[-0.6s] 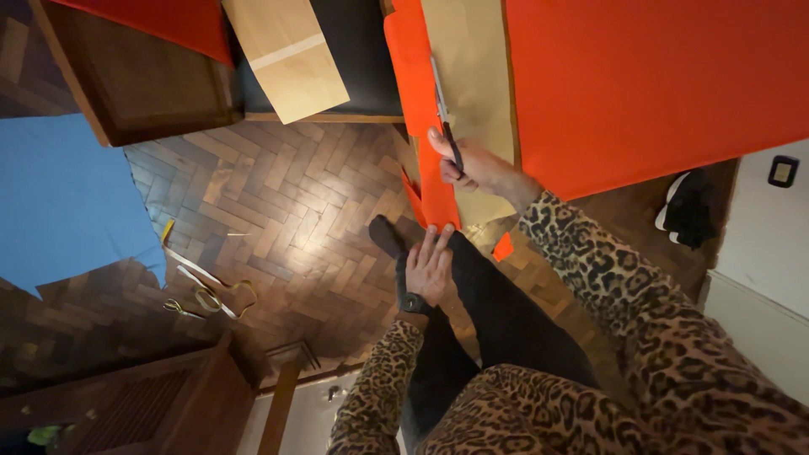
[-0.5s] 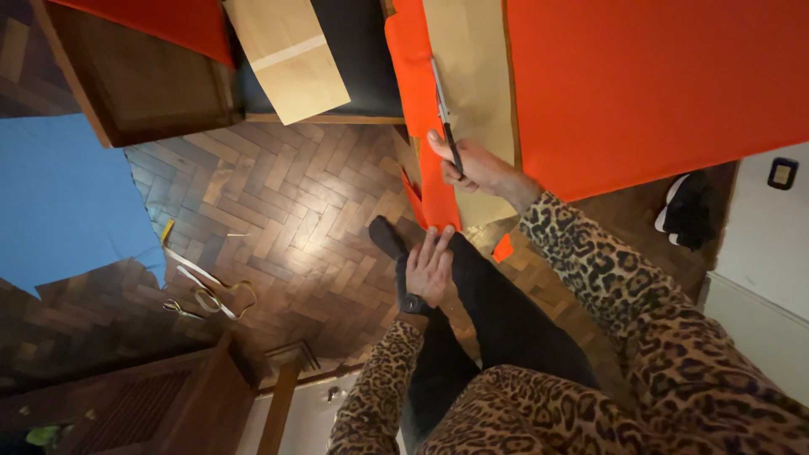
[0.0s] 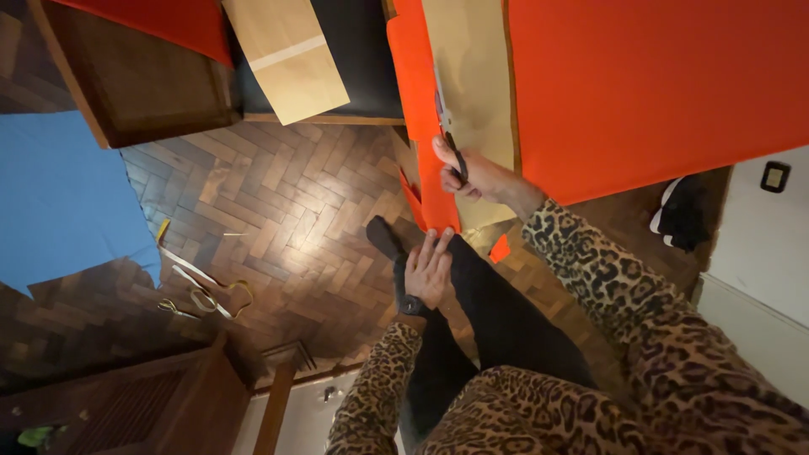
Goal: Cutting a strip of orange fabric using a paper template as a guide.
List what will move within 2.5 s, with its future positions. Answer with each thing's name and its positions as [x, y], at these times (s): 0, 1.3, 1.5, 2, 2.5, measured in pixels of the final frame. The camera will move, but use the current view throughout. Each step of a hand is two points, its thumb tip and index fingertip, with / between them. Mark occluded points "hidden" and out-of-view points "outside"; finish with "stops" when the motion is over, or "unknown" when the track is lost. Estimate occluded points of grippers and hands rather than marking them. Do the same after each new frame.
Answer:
right hand: [441, 139]/[462, 184] [437, 121]/[462, 164] [441, 121]/[462, 170] [440, 137]/[464, 179] [440, 127]/[466, 169]

